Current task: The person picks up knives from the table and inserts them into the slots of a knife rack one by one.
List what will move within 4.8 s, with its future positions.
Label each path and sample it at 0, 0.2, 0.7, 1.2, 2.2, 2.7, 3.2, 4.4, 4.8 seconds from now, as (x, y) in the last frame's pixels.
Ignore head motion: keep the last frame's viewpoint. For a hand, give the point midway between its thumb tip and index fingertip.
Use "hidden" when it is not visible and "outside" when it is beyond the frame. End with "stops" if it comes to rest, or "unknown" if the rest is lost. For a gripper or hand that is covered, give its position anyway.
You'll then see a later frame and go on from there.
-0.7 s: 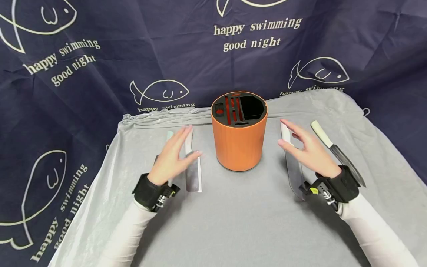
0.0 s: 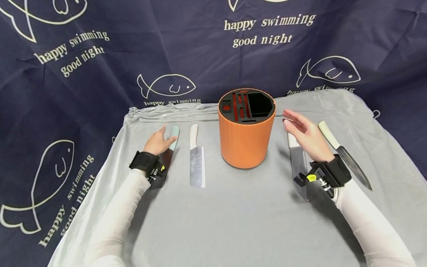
knife with pale mint handle and dark blade: (171, 150) (171, 150) (171, 150) (172, 147) (167, 146) (160, 142) (154, 138) (196, 129) (210, 131)
left hand: (166, 131) (166, 132) (171, 139) (172, 138) (167, 138) (160, 133) (155, 121) (201, 113) (217, 114)
right hand: (284, 116) (283, 113) (280, 106) (273, 98) stops

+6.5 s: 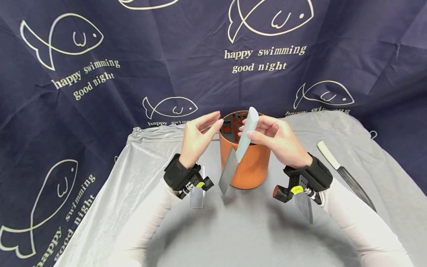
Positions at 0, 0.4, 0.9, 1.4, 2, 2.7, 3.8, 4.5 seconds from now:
knife with pale mint handle and dark blade: (238, 156) (240, 154) (246, 147) (262, 126) (283, 104) (286, 93) (269, 89) (252, 97)
right hand: (243, 130) (248, 127) (260, 116) (289, 90) (324, 68) (325, 62) (296, 55) (263, 65)

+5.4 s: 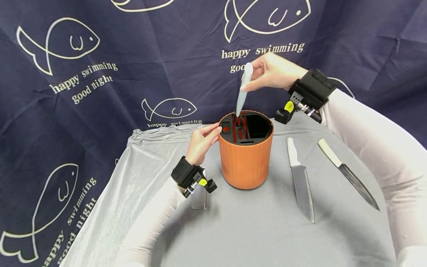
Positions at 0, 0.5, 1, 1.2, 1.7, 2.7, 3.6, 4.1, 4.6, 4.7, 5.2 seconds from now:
right hand: (243, 88) (238, 95) (235, 99) (236, 98) (236, 96) (233, 94) (230, 92) (247, 87) (264, 106) (263, 110) (264, 118)

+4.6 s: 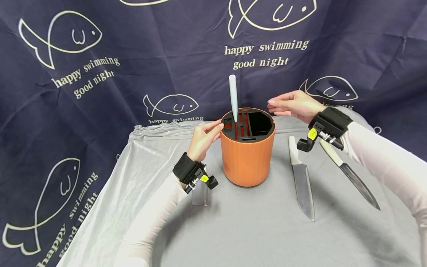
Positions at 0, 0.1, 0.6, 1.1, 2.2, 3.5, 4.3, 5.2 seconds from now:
white-handled cleaver: (199, 177) (199, 177) (199, 177) (199, 177) (199, 173) (194, 172) (188, 165) (194, 167)
left hand: (220, 122) (220, 122) (220, 122) (207, 128) (196, 150) (190, 148) (183, 139) (195, 137)
right hand: (267, 104) (267, 108) (267, 116) stops

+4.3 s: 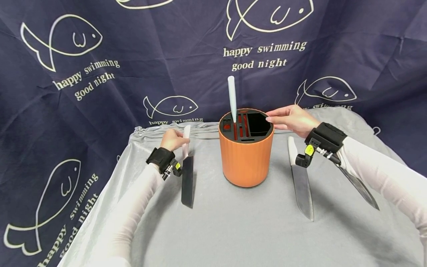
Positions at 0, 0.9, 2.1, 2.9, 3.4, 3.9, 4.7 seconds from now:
white-handled cleaver: (187, 165) (193, 167) (214, 163) (227, 163) (230, 163) (234, 161) (243, 155)
left hand: (183, 140) (195, 138) (216, 130) (231, 127) (232, 125) (233, 123) (214, 116)
right hand: (265, 118) (265, 118) (244, 114) (230, 126) (230, 124) (230, 122) (240, 117)

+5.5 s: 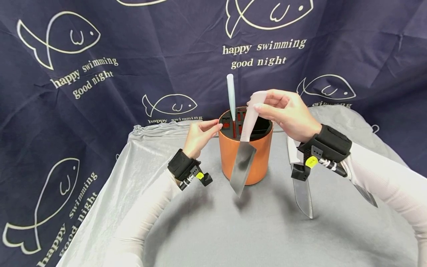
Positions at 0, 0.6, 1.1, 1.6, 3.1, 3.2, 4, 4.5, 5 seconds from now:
white-handled cleaver: (246, 148) (250, 145) (251, 141) (258, 121) (280, 93) (281, 93) (280, 93) (278, 94) (274, 88)
right hand: (253, 105) (258, 99) (258, 93) (273, 71) (313, 56) (313, 57) (313, 56) (313, 54) (304, 40)

